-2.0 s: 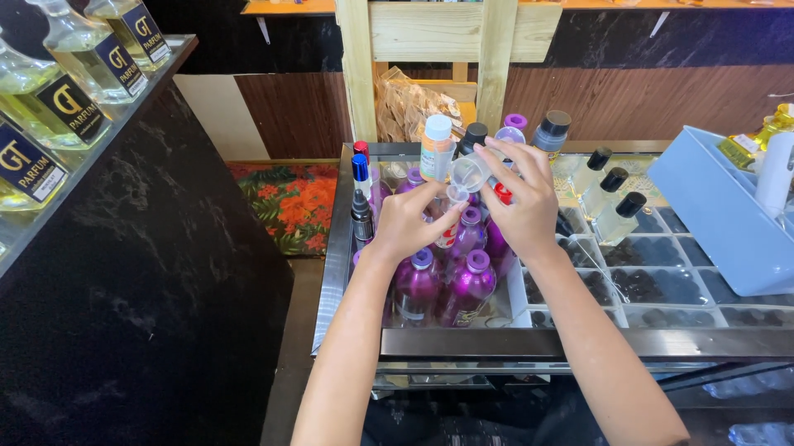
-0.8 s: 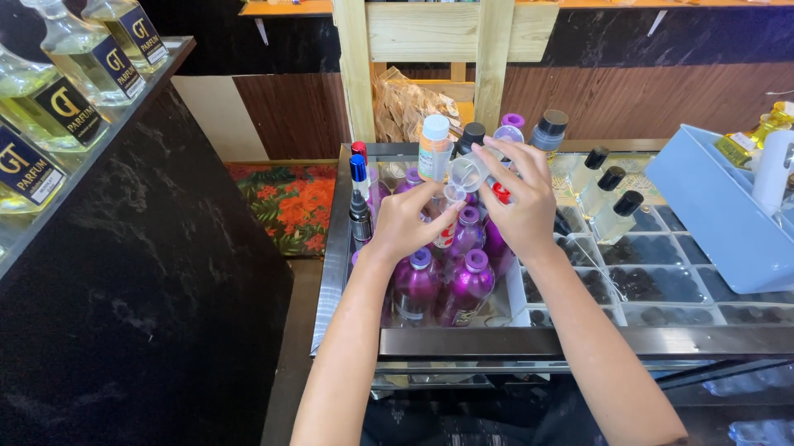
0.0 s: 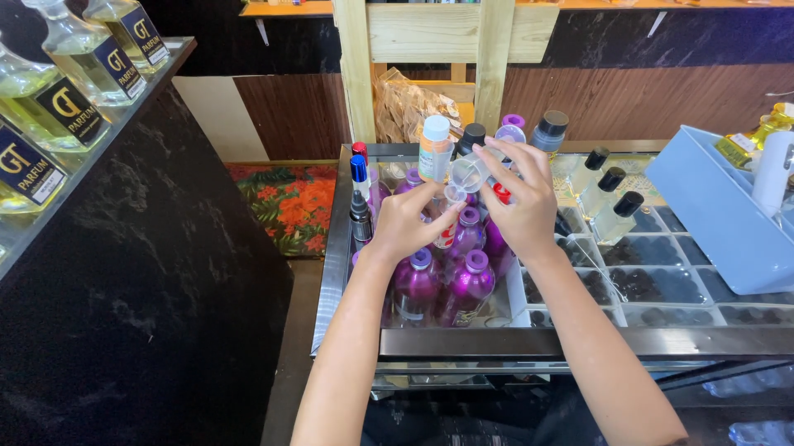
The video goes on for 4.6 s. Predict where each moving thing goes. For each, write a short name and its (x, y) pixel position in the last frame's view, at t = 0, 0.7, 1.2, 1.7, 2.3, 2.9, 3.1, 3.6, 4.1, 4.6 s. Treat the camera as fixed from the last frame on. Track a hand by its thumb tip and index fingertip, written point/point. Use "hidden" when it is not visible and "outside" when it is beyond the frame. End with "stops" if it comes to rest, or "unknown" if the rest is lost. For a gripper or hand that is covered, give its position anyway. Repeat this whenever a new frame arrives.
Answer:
right hand: (485, 178)/(473, 149) (487, 178)/(474, 148) (488, 177)/(474, 148) (487, 177)/(474, 148) (488, 176)/(474, 148) (490, 173)/(475, 148) (489, 172)/(473, 152) (489, 173)/(469, 156) (489, 171)/(468, 157) (479, 165)/(457, 164)

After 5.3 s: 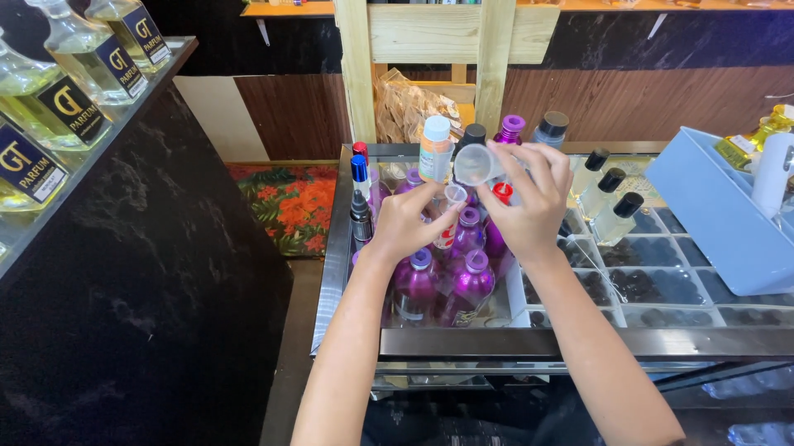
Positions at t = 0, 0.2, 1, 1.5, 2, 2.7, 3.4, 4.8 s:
large clear plastic measuring cylinder: (481, 166) (489, 165) (472, 180) stops
small clear plastic funnel: (455, 195) (455, 195) (455, 195) (455, 195) (453, 195) (457, 184) (482, 175) (471, 244)
left hand: (460, 207)/(451, 195) (459, 207)/(452, 195) (471, 227)/(455, 193) (470, 230)/(453, 203) (459, 225)/(448, 210) stops
right hand: (478, 170)/(485, 148) (476, 172)/(503, 138) (466, 192)/(486, 155) (471, 186)/(489, 146) (449, 211)/(448, 184) (457, 194)/(457, 187) (475, 181)/(499, 172) (477, 256)/(476, 246)

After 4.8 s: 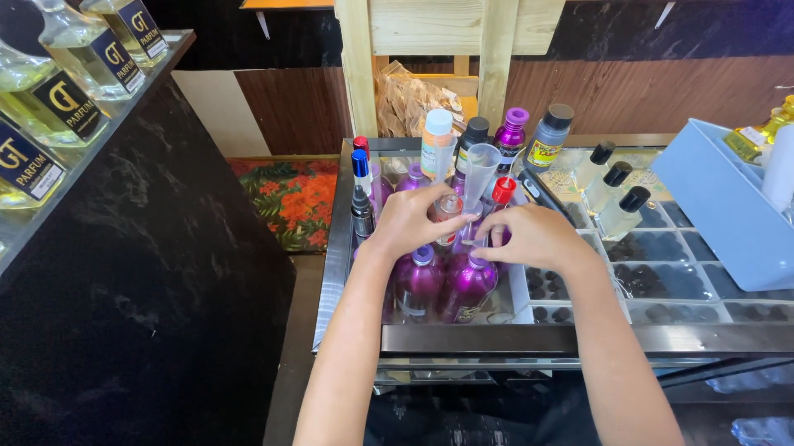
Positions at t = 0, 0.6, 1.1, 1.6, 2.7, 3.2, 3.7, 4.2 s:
large clear plastic measuring cylinder: (478, 178) (478, 178) (478, 178) (478, 178) (478, 178) (467, 165) stops
red bottle cap: (502, 190) (502, 190) (502, 190) (502, 190) (502, 190) (502, 190) (508, 191) (522, 177)
right hand: (480, 252)/(479, 242) (472, 237)/(474, 225) (465, 227)/(471, 221) (467, 233)/(465, 233) (494, 198)/(504, 197) (478, 221)/(466, 209) (499, 195)/(521, 178) (510, 175)/(521, 162)

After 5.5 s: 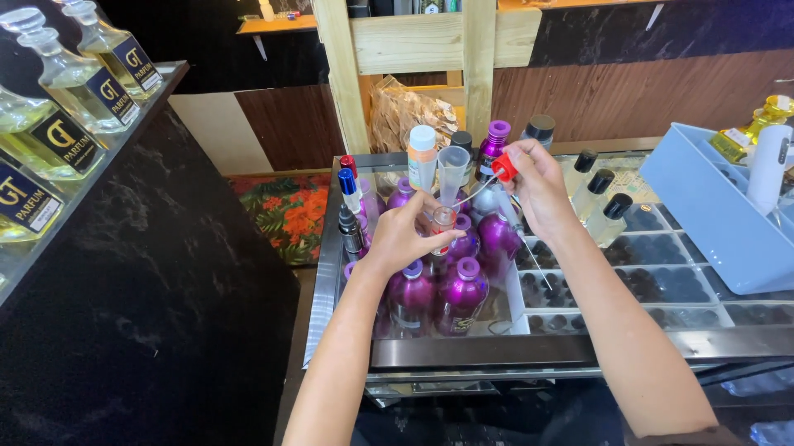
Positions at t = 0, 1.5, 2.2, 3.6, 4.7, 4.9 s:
red bottle cap: (504, 167) (453, 206) (448, 203) (450, 193) stops
left hand: (460, 237)/(440, 213) (462, 239)/(446, 215) (454, 230)/(443, 210) (458, 219)/(443, 182) (452, 213)/(438, 182) (451, 214)/(435, 179)
right hand: (514, 149)/(508, 150) (450, 223)/(450, 190) (440, 231)/(447, 180) (445, 204)/(449, 160) (443, 216)/(455, 166) (443, 215)/(455, 173)

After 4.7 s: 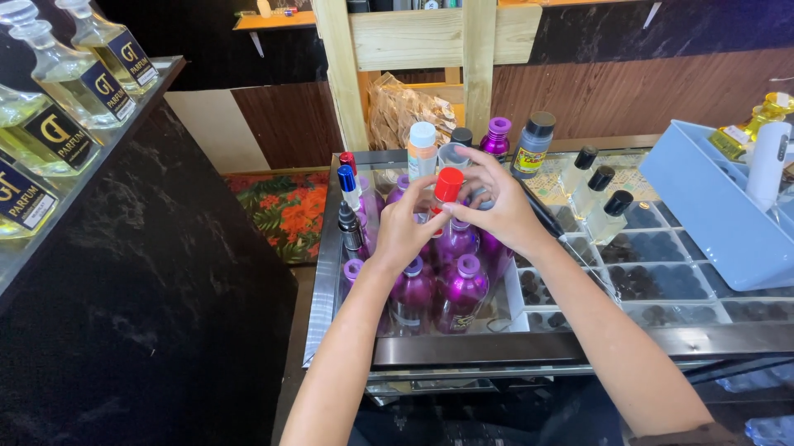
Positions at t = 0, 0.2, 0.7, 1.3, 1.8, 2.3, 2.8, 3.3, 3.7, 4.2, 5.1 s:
clear perfume bottle with red print: (440, 213) (440, 212) (443, 206) (449, 208) (437, 203) (438, 204) (443, 206) (439, 209) (432, 206) (471, 213) (619, 248)
red bottle cap: (448, 185) (447, 184) (463, 184) (497, 164) (484, 189) (484, 194) (473, 174) (461, 186) (451, 179) (479, 185) (651, 220)
left hand: (453, 209)/(439, 178) (452, 210)/(436, 175) (457, 208)/(442, 180) (471, 216)/(458, 183) (457, 206)/(439, 177) (462, 206)/(440, 185) (466, 212)/(440, 192) (461, 214)/(437, 198) (449, 204)/(426, 193) (471, 229)/(449, 188) (481, 236)/(480, 223)
right hand: (444, 212)/(456, 161) (444, 211)/(456, 169) (448, 202)/(463, 176) (494, 156)/(498, 155) (455, 187)/(455, 169) (456, 184)/(452, 175) (465, 176)/(480, 153) (450, 195)/(467, 175) (437, 202)/(458, 155) (467, 203)/(484, 158) (623, 230)/(675, 194)

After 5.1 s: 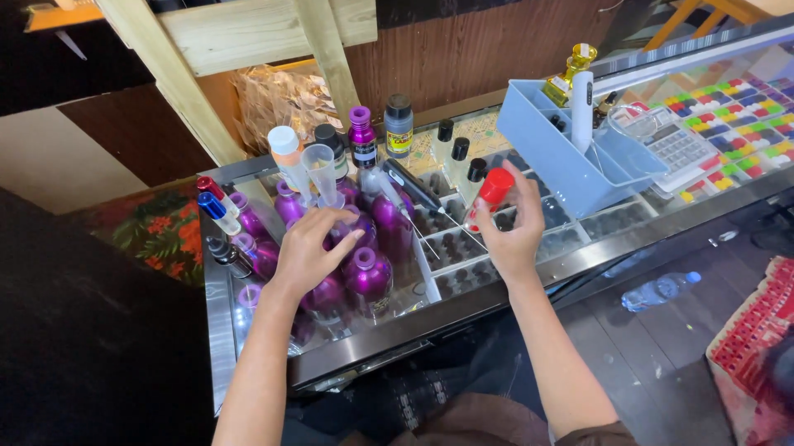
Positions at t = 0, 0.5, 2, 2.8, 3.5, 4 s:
large clear plastic measuring cylinder: (323, 175) (323, 175) (323, 173) (276, 249) (250, 259) (250, 259)
small clear plastic funnel: hidden hidden (310, 218) (310, 218) (309, 216) (277, 238)
left hand: (361, 234)/(357, 222) (363, 237)/(359, 227) (384, 274)/(359, 271) (386, 308)/(361, 289) (395, 297)/(375, 285) (398, 292)/(378, 284)
right hand: (477, 199)/(507, 162) (482, 198)/(514, 163) (343, 215)/(329, 207) (312, 276)/(290, 274) (318, 216)/(316, 215) (311, 244)/(284, 241)

